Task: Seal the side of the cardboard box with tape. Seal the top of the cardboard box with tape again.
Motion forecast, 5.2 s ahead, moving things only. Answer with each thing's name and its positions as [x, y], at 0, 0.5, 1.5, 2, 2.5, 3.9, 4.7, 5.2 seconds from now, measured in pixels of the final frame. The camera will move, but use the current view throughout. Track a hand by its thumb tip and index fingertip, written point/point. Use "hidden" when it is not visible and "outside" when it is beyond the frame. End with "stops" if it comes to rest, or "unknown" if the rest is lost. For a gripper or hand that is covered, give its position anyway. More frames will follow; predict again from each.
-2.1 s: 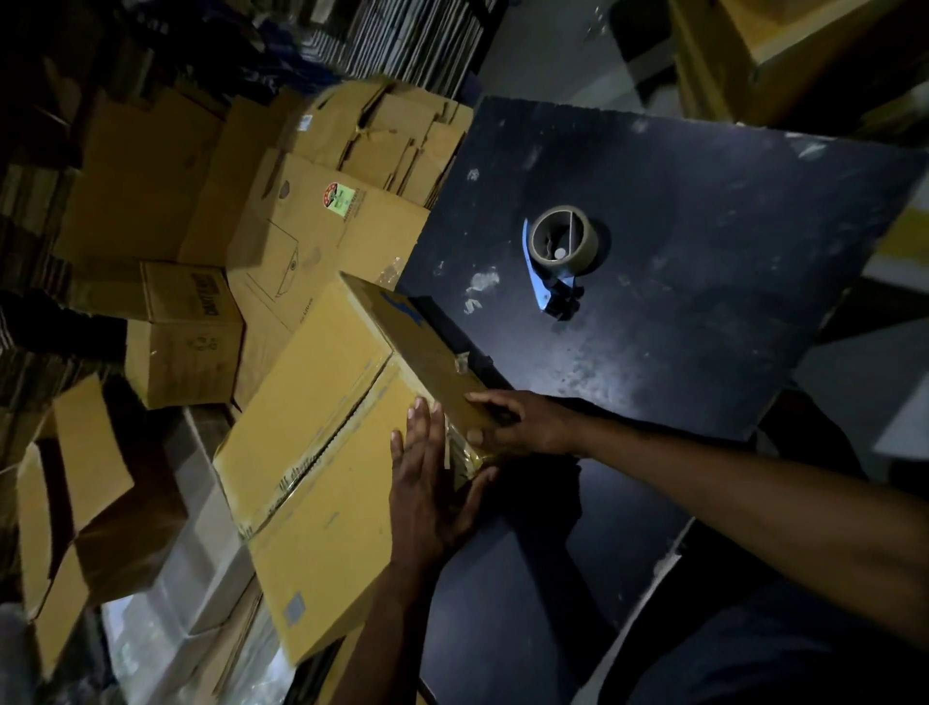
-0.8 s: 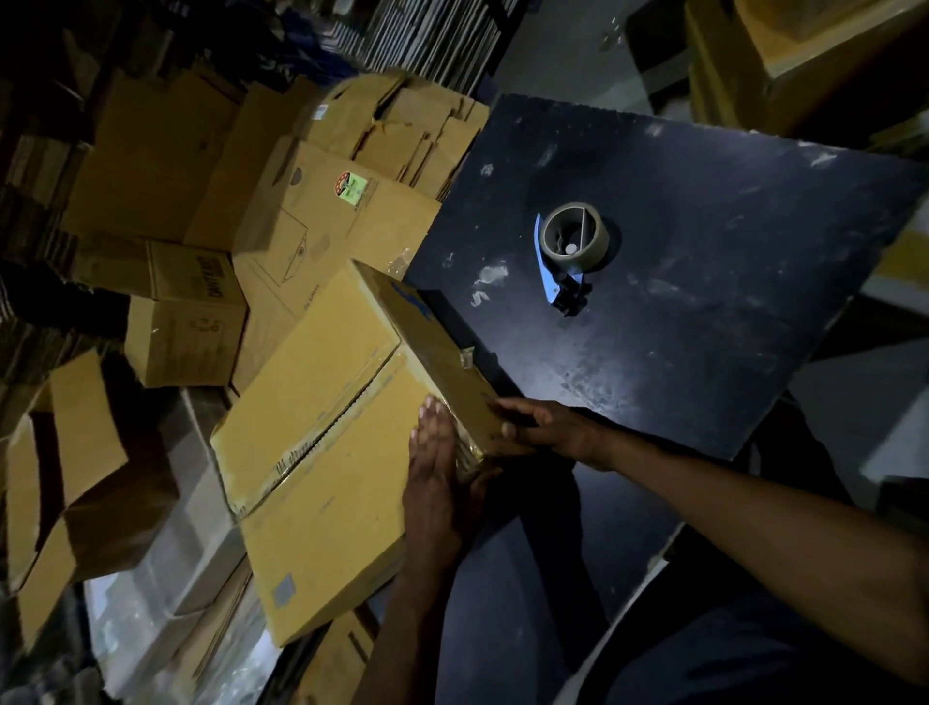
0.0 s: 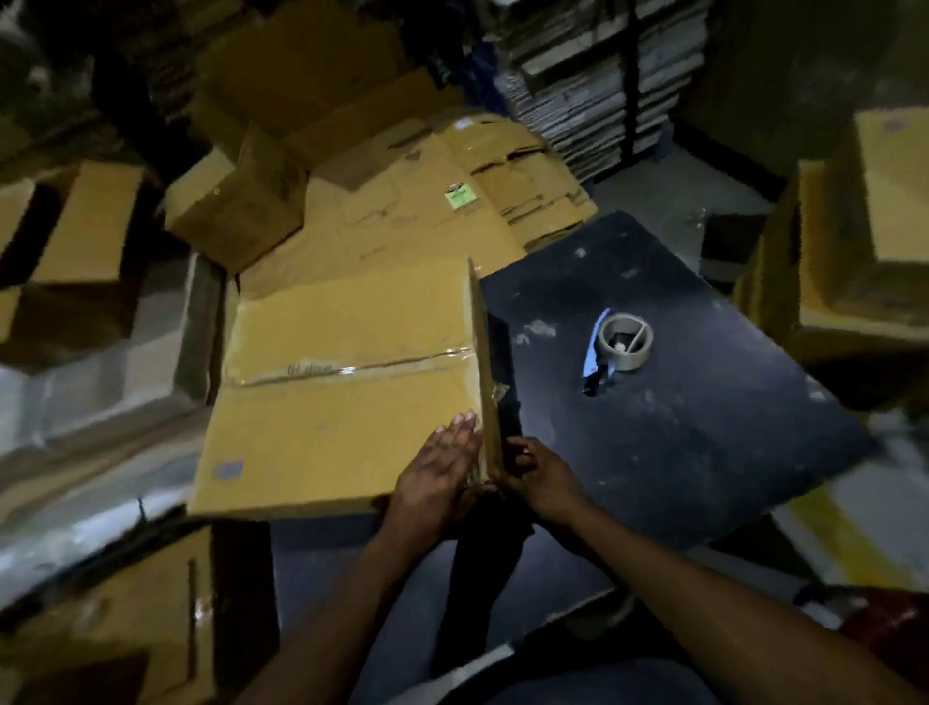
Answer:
yellow-brown taped cardboard box: [353, 390] [346, 408] [340, 451] [332, 470] [339, 458] [400, 374] [394, 357] [394, 357]
blue tape dispenser with tape roll: [617, 347] [617, 347] [617, 347] [617, 347] [617, 347] [617, 347] [598, 373] [498, 415]
left hand: [484, 467]/[473, 419] [396, 451]/[356, 438] [296, 408]/[273, 406] [389, 403]/[318, 423] [371, 429]/[330, 414] [476, 443]/[460, 388] [548, 425]/[557, 427] [420, 432]/[463, 423]
right hand: [486, 467]/[499, 445] [425, 359]/[440, 354] [403, 469]/[461, 447] [390, 345]/[403, 284] [451, 410]/[510, 388] [565, 330]/[529, 315] [607, 347]/[594, 336] [512, 400]/[462, 379]

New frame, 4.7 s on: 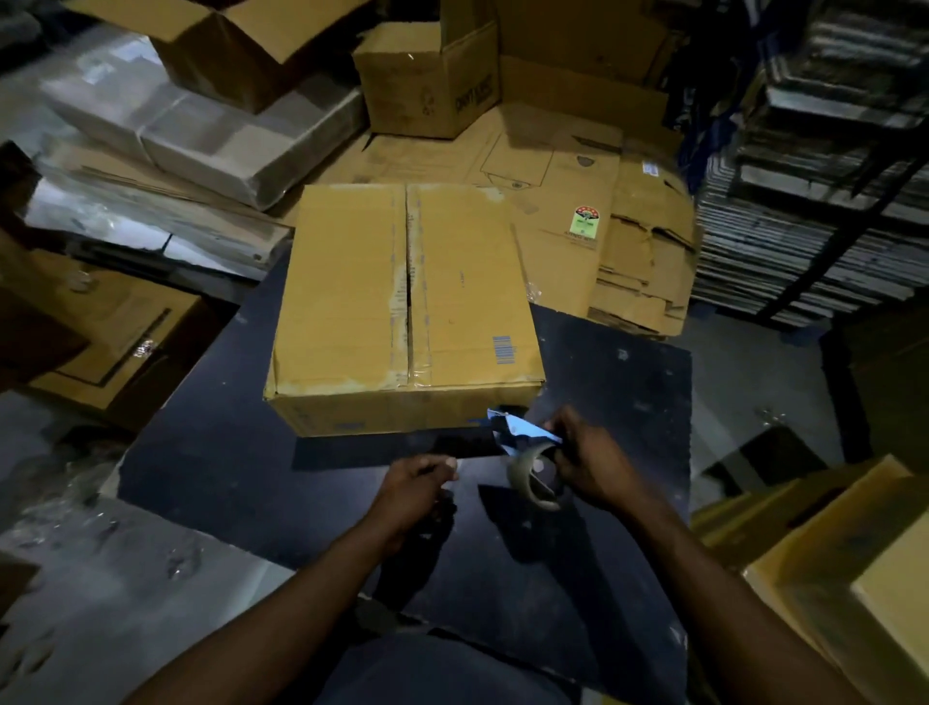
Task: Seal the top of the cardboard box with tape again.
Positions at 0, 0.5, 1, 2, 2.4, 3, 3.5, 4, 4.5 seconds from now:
blue tape dispenser with tape roll: [530, 458] [357, 419] [249, 380] [247, 388] [218, 393] [212, 391] [252, 388] [310, 380] [341, 381]
left hand: [455, 457]/[461, 465] [352, 372]/[387, 395] [311, 368]/[319, 368] [261, 374]/[246, 394] [272, 380]/[262, 397] [277, 407]/[276, 425] [293, 429]/[294, 369] stops
right hand: [555, 446]/[553, 430] [432, 414]/[412, 365] [347, 387]/[327, 331] [327, 388]/[299, 353] [323, 394]/[295, 357] [305, 377]/[327, 363] [347, 383]/[352, 359] [425, 375]/[416, 356] [435, 377]/[416, 357]

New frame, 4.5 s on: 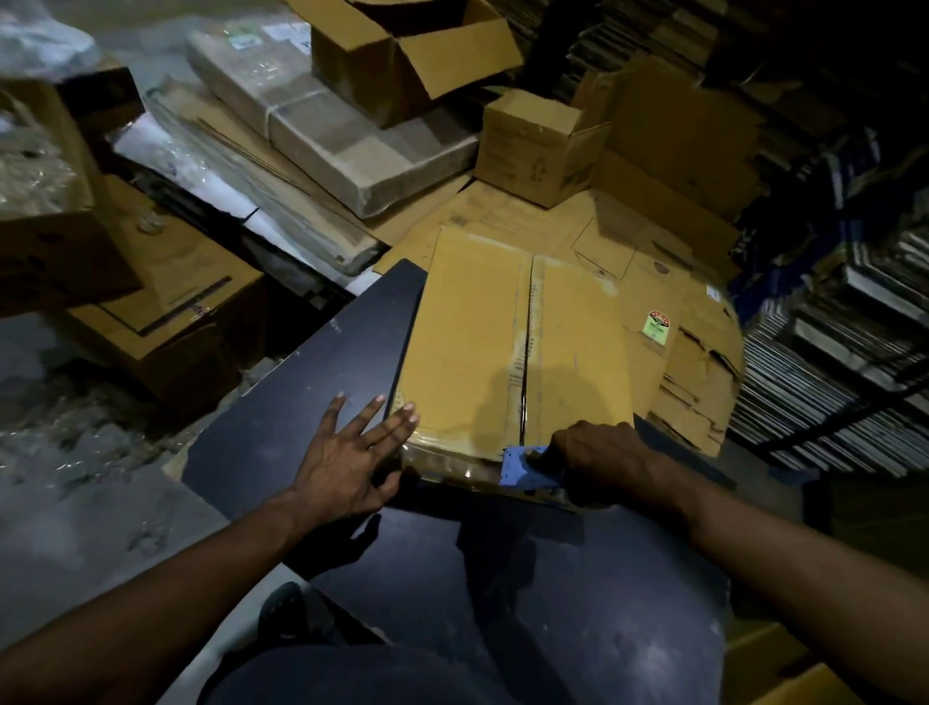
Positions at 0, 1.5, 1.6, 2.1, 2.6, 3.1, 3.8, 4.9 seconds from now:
yellow-brown taped cardboard box: [515, 363] [481, 363] [478, 364] [470, 359] [473, 361] [486, 363] [504, 370] [503, 341]
blue tape dispenser with tape roll: [537, 471] [605, 490] [604, 490] [639, 500] [706, 539] [645, 531] [636, 582] [638, 564]
left hand: [394, 465]/[407, 406] [422, 449]/[442, 410] [430, 465]/[441, 413] [536, 509]/[553, 449] [537, 513]/[557, 450] [567, 515]/[578, 464] [608, 531]/[598, 503] [643, 438]/[651, 441]
right hand: [569, 468]/[546, 440] [632, 497]/[587, 465] [630, 496]/[586, 466] [635, 506]/[623, 481] [688, 534]/[685, 520] [648, 533]/[639, 520] [627, 570]/[605, 538] [611, 461]/[644, 463]

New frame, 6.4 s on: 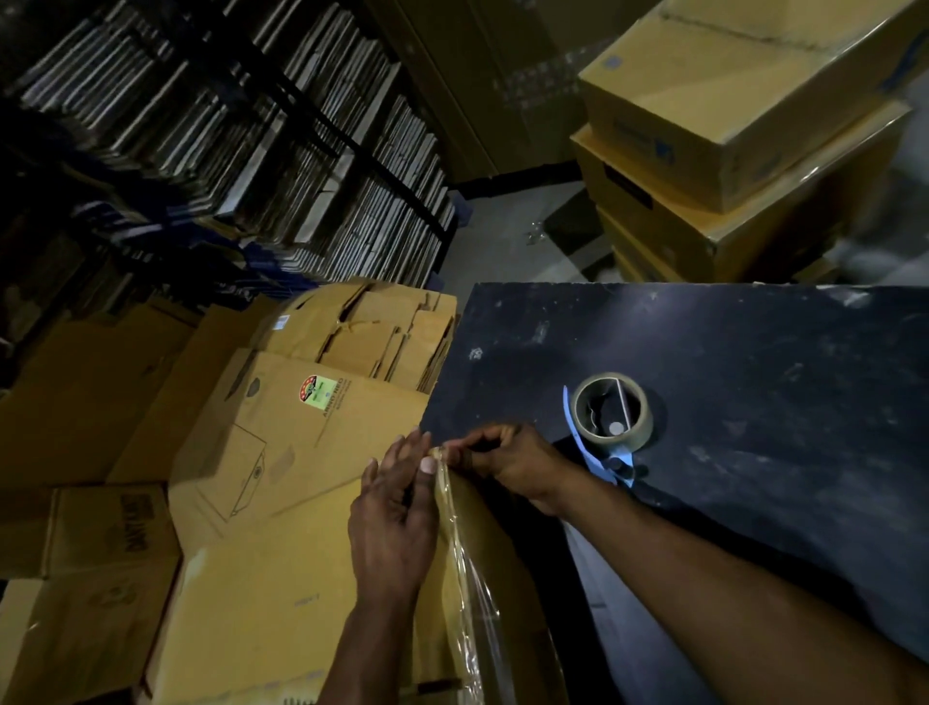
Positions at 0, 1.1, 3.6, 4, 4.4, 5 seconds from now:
yellow-brown taped cardboard box: [356, 611] [364, 643] [350, 701] [344, 679] [347, 678] [333, 693]
left hand: [427, 453]/[425, 425] [392, 431]/[385, 404] outside/[439, 693] outside/[446, 686] outside/[450, 699] outside
right hand: [444, 449]/[445, 442] [422, 468]/[424, 419] outside/[497, 626] outside/[531, 602] outside/[527, 605] outside/[514, 611]

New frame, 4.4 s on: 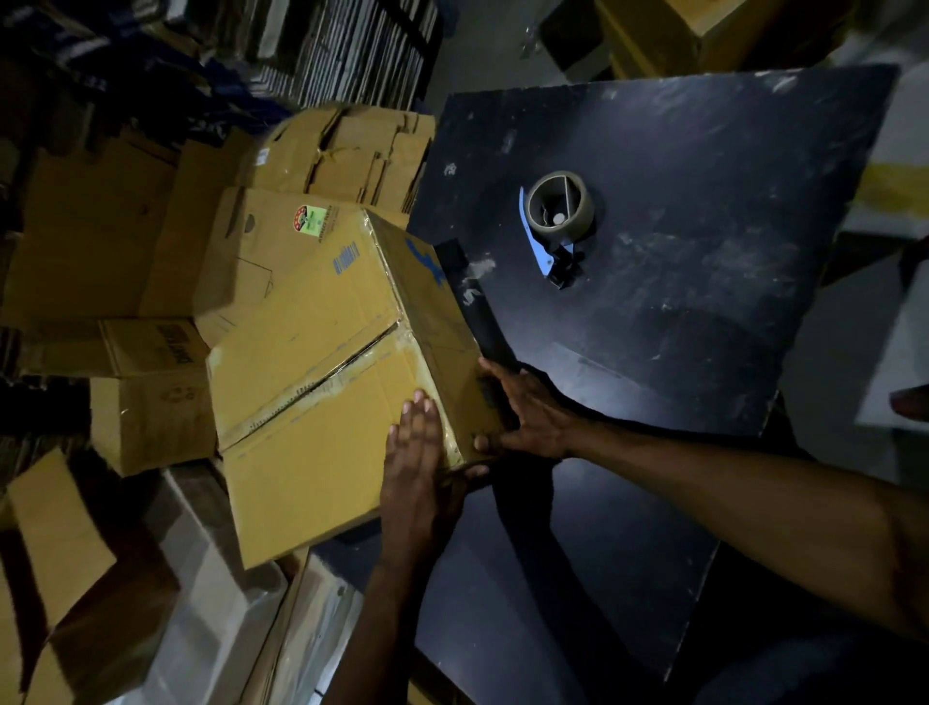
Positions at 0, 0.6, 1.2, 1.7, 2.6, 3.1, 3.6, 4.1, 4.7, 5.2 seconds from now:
yellow-brown taped cardboard box: [356, 385] [350, 390] [346, 410] [344, 412] [342, 460] [375, 489] [349, 467] [352, 488] [367, 514] [376, 498]
left hand: [482, 456]/[424, 395] [465, 443]/[429, 401] [440, 392]/[412, 352] [436, 351]/[398, 314] [406, 347]/[406, 326] [425, 487]/[436, 491] [433, 485]/[378, 459] [402, 507]/[378, 515] [373, 581]/[359, 571] [384, 571]/[335, 614]
right hand: [473, 433]/[482, 353] [467, 426]/[472, 356] [454, 402]/[437, 365] [432, 374]/[420, 320] [425, 304]/[434, 302] [390, 403]/[394, 393] [393, 394]/[372, 367] [375, 362]/[428, 350] [459, 472]/[483, 446] [433, 450]/[415, 428]

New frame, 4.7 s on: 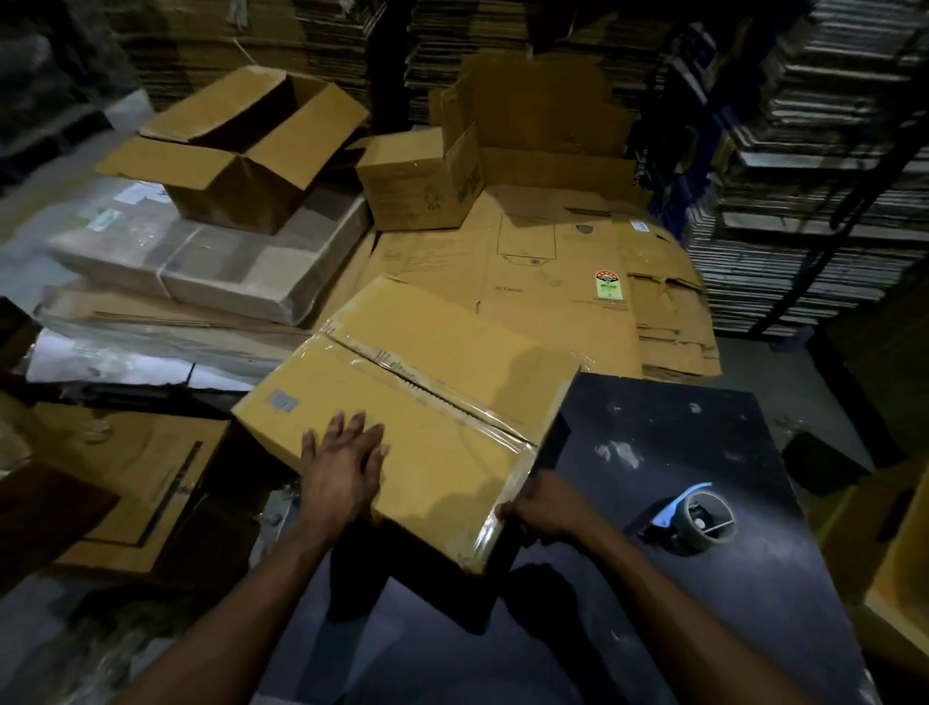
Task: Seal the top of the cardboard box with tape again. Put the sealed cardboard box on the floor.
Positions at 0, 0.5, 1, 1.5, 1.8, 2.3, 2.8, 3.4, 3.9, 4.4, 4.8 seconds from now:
yellow-brown taped cardboard box: [414, 414] [426, 418] [428, 430] [590, 380] [898, 447] outside outside outside outside outside hidden
left hand: [382, 442]/[377, 423] [396, 451]/[342, 412] [364, 435]/[328, 430] [510, 365]/[498, 350] [811, 366]/[792, 343] outside outside outside outside [564, 468]/[564, 466] [421, 384]/[421, 387]
right hand: [502, 503]/[523, 516] [507, 474]/[516, 453] [504, 383]/[530, 380] [769, 394]/[803, 384] outside outside outside outside outside [778, 454]/[777, 463] [562, 318]/[555, 311]

